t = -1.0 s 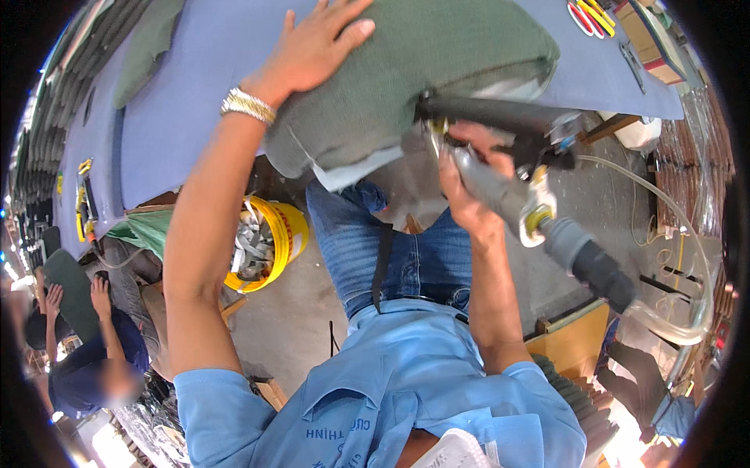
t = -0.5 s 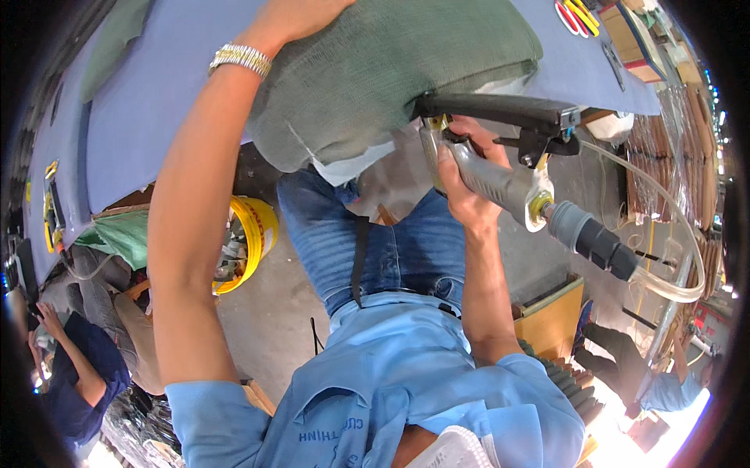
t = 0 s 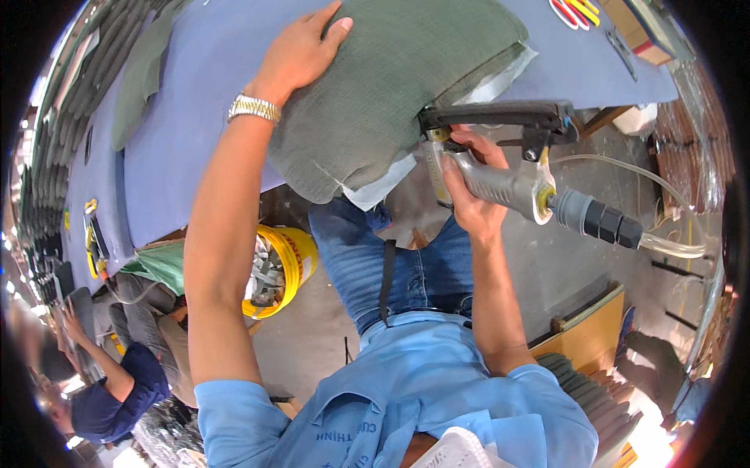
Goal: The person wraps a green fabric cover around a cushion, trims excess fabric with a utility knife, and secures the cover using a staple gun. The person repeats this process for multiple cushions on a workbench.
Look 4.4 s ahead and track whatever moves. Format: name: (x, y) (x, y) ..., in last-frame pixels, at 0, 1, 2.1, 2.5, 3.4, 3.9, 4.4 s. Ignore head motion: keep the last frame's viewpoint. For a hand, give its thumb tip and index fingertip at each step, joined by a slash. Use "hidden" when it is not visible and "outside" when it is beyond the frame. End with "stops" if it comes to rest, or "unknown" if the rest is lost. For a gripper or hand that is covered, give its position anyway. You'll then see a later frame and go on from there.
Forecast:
green fabric-covered cushion: (387, 76) (415, 64) (397, 66) (396, 64) (394, 84) (388, 81) (390, 78)
pneumatic staple gun: (495, 158) (453, 212) (438, 211) (435, 203) (439, 236) (423, 223) (425, 218)
left hand: (353, 26)/(341, 5) (398, 135)/(412, 71) (389, 139)/(421, 71) (383, 132)/(426, 76) (387, 149)/(406, 79) (388, 151)/(416, 80) (378, 152)/(416, 79)
right hand: (444, 163)/(456, 136) (438, 197)/(446, 169) (430, 195)/(432, 170) (428, 191)/(431, 166) (425, 205)/(430, 185) (425, 200)/(425, 176) (420, 202)/(419, 182)

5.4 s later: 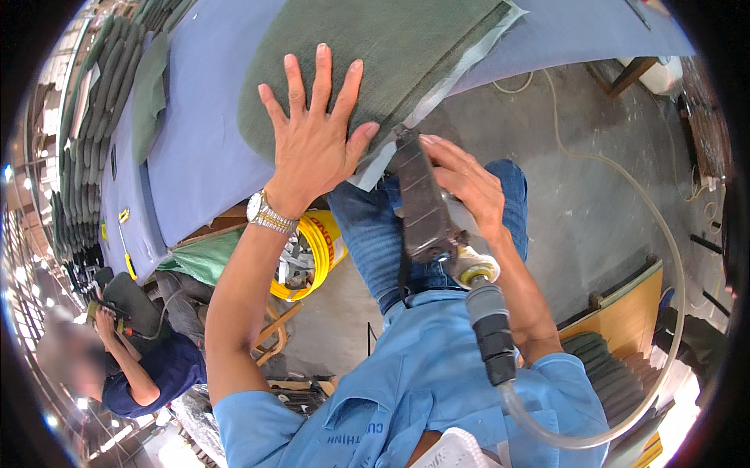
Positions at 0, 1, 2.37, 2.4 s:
green fabric-covered cushion: (373, 53) (363, 48) (361, 70) (362, 72)
pneumatic staple gun: (439, 211) (394, 203) (408, 221) (406, 222)
left hand: (370, 125)/(357, 63) (358, 135)/(365, 62) (363, 148)/(338, 81) (362, 150)/(338, 82)
right hand: (424, 192)/(425, 172) (399, 189)/(391, 169) (404, 202)/(401, 184) (402, 203)/(399, 186)

